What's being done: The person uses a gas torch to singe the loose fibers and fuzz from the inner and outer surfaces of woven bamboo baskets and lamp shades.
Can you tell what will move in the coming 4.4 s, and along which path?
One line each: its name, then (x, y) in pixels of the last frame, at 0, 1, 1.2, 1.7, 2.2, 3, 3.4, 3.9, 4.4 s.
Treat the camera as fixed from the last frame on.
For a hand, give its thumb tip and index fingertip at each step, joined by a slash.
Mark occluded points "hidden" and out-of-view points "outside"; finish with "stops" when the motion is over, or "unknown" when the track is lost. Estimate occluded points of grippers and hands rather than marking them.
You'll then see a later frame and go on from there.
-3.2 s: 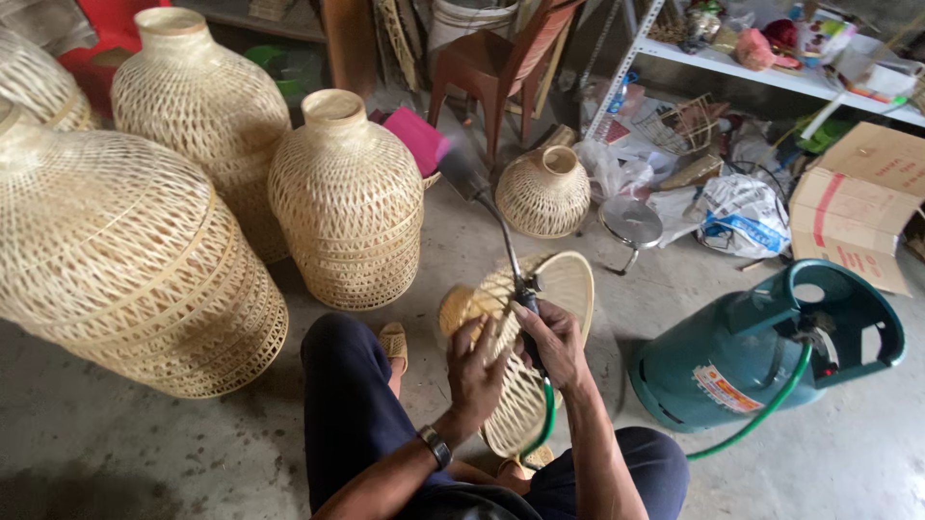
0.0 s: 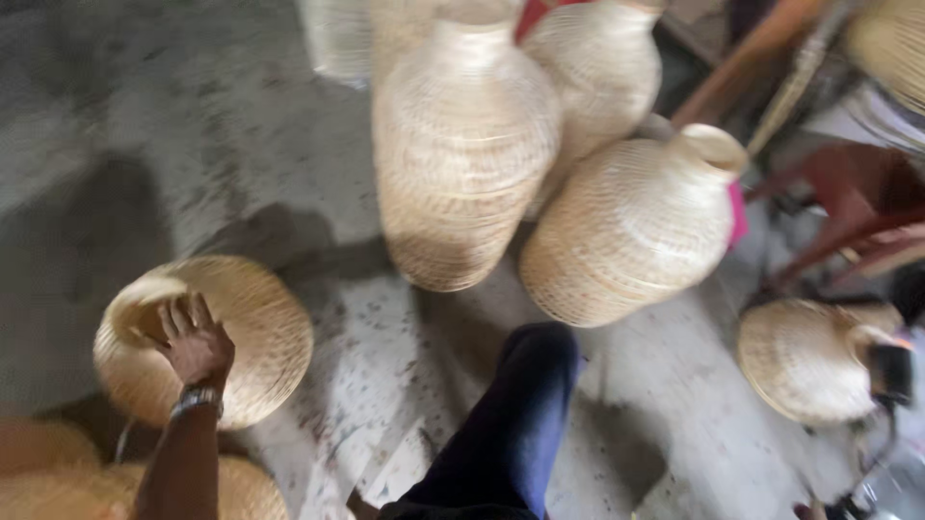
gas torch with green hose: (885, 441) (813, 510) (781, 495) (771, 488) (810, 494) outside outside outside outside
woven bamboo lamp shade: (205, 341) (296, 315) hidden hidden hidden hidden hidden hidden hidden
woven bamboo lamp shade: (662, 202) (662, 202) (662, 202) (649, 185) (680, 253) (741, 383) (773, 449) (733, 429) (703, 371)
stack of woven bamboo lamp shades: (607, 253) (607, 253) (607, 253) (604, 239) (644, 281) (739, 416) (751, 474) (693, 450) (637, 404)
left hand: (225, 312)/(201, 284) (647, 218)/(655, 174) (673, 188)/(685, 142) (681, 183)/(662, 164) (690, 256)/(670, 241) (658, 371)/(668, 352) (713, 435)/(698, 409) (704, 418)/(682, 393) (755, 411)/(753, 393)
right hand: (788, 474)/(775, 487) outside outside outside outside outside outside outside outside

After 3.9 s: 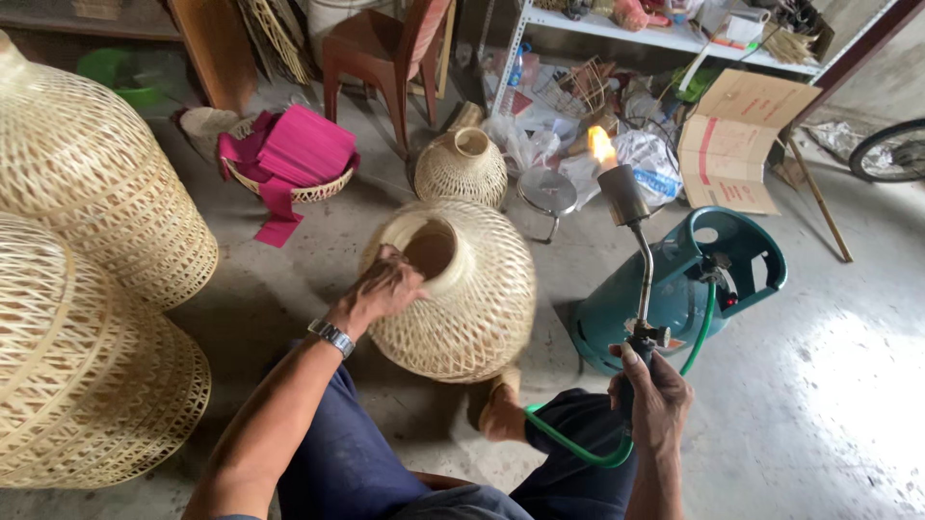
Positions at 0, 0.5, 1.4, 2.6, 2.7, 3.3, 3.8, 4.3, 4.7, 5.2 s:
gas torch with green hose: (646, 267) (599, 257) (487, 213) (440, 226) (452, 241) (536, 245) (525, 221) (467, 165) (382, 187) (433, 254)
woven bamboo lamp shade: (448, 282) (402, 266) stops
stack of woven bamboo lamp shades: (454, 315) (401, 327) (390, 330) stops
left hand: (428, 296)/(402, 296) (445, 258)/(435, 248) (333, 307)/(321, 296) (329, 307)/(321, 302) (328, 307)/(320, 302) (319, 311)/(312, 305) (321, 306)/(315, 301) (329, 304)/(322, 299) (325, 304)/(318, 298) (313, 307)/(310, 301)
right hand: (629, 347)/(618, 348) (600, 328)/(592, 335) (531, 254)/(541, 249) (493, 243)/(508, 251) (504, 260)/(523, 268) (573, 256)/(602, 282) (557, 224)/(585, 250) (491, 168)/(524, 178) (408, 189)/(444, 185) (483, 276)/(516, 262)

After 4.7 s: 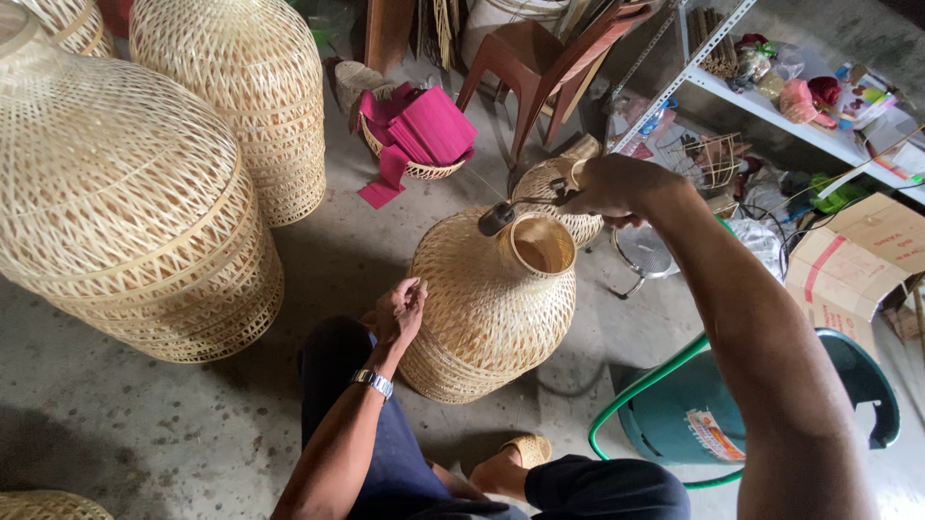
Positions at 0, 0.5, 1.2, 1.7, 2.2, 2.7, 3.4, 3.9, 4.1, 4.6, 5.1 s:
gas torch with green hose: (538, 201) (569, 279) (631, 319) (601, 281) (712, 320) (713, 347) (567, 281) (562, 283) (585, 280) (579, 287) (544, 280)
woven bamboo lamp shade: (500, 280) (500, 280) (500, 280) (500, 280) (503, 271) (492, 269) (458, 64) (433, 52) (429, 58) (426, 62) (425, 68)
left hand: (423, 288)/(416, 280) (412, 287)/(410, 281) (429, 301)/(427, 288) (463, 351)/(464, 338) (551, 291)/(547, 247) (522, 259)/(521, 261) (416, 89)/(402, 116) (359, 100)/(345, 88) (359, 99)/(349, 89) (344, 101)/(329, 90) (340, 104)/(327, 92)
right hand: (563, 210)/(599, 216) (616, 317)/(651, 313) (681, 386)/(686, 372) (639, 330)/(647, 326) (699, 402)/(689, 413) (697, 428)/(679, 440) (589, 376)/(590, 361) (570, 371)/(578, 354) (577, 361)/(579, 351) (577, 355)/(571, 356) (568, 358)/(563, 355)

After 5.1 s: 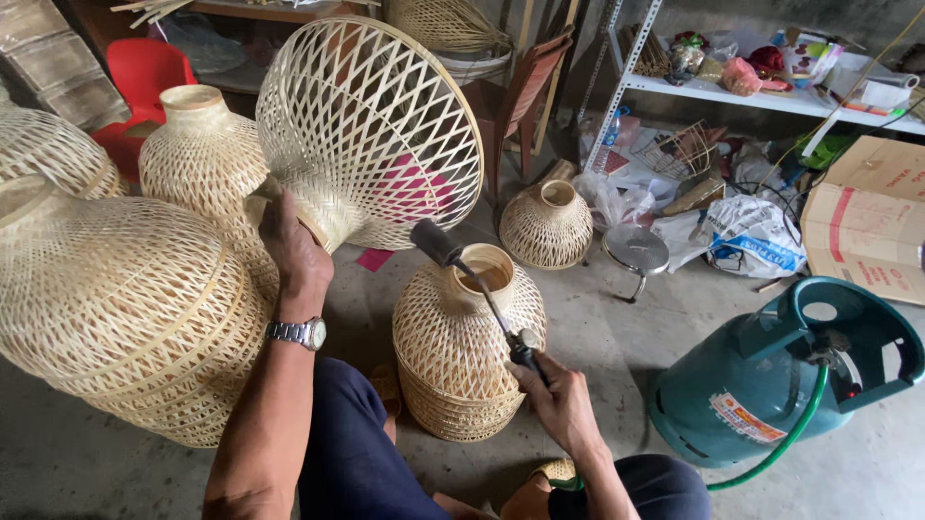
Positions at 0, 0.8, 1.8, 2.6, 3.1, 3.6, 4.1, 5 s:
gas torch with green hose: (487, 296) (516, 283) (511, 285) (492, 291) (504, 288) (500, 292) (513, 281) (504, 302)
woven bamboo lamp shade: (361, 144) (364, 146) (364, 153) (365, 154) (352, 149) (352, 144) (361, 168) (352, 158)
left hand: (281, 188)/(276, 182) (291, 195)/(290, 179) (298, 199)/(293, 183) (310, 206)/(307, 210) (302, 210)/(295, 194) (311, 216)/(304, 192) (318, 223)/(315, 217) (294, 228)/(293, 216)

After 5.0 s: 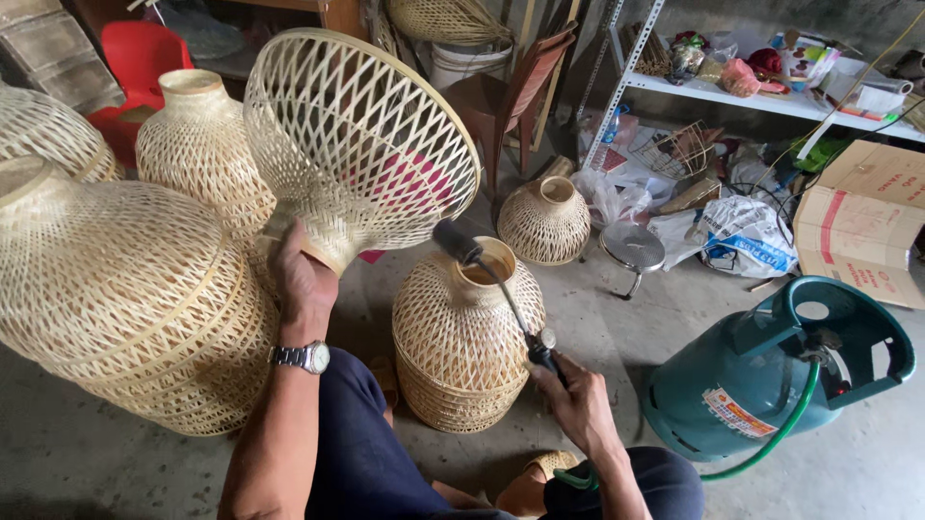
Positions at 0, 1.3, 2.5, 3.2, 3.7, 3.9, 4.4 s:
gas torch with green hose: (507, 296) (513, 301) (515, 287) (527, 267) (574, 225) (530, 231) (602, 239)
woven bamboo lamp shade: (356, 150) (376, 162) (383, 129) (397, 127) (391, 123) (394, 122) (403, 173)
left hand: (298, 220)/(296, 208) (306, 225)/(306, 219) (352, 221)/(357, 217) (388, 239)/(377, 252) (375, 244)/(378, 234) (372, 251)/(377, 234) (334, 235)/(336, 231)
right hand: (535, 364)/(538, 357) (531, 373)/(534, 359) (543, 363)/(546, 357) (559, 349)/(560, 347) (586, 319)/(594, 315) (582, 316)/(589, 303) (656, 318)/(661, 341)

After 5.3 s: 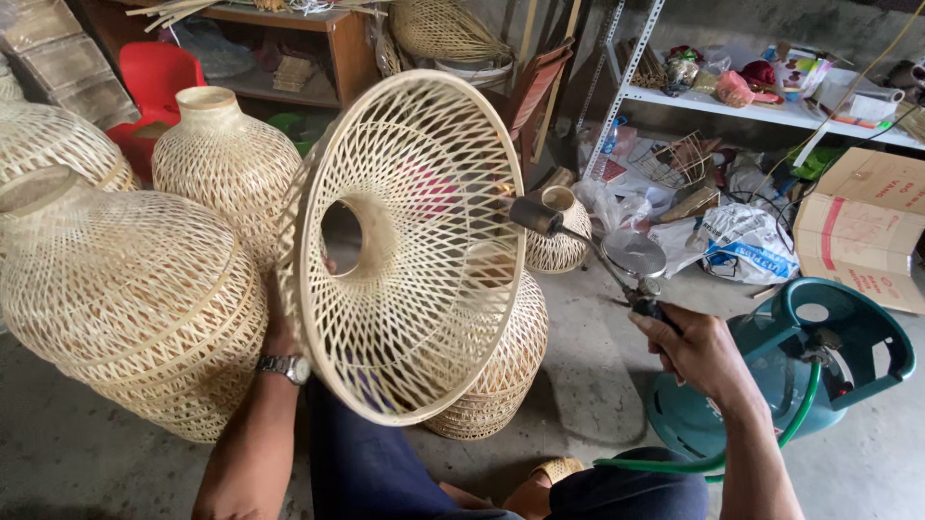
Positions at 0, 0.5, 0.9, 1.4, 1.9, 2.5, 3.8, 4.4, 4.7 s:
gas torch with green hose: (596, 256) (547, 215) (638, 204) (646, 218) (537, 265) (485, 281) (705, 272) (650, 292) (667, 263)
woven bamboo lamp shade: (397, 246) (434, 262) (446, 282) (501, 348) (486, 315) (490, 292) (526, 191) (518, 136) (534, 143)
left hand: (296, 253)/(315, 248) (356, 277)/(379, 268) (391, 292)/(424, 282) (349, 316)/(389, 308) (362, 298)/(358, 269) (360, 278)/(360, 261) (426, 195)/(422, 171) (416, 186)/(400, 142) (426, 196)/(412, 157)
right hand: (638, 315)/(648, 338) (582, 306)/(587, 295) (607, 293)/(616, 299) (637, 299)/(646, 303) (582, 334)/(588, 320) (536, 351)/(547, 329) (695, 357)/(711, 354) (676, 363)/(694, 362) (688, 338)/(707, 335)

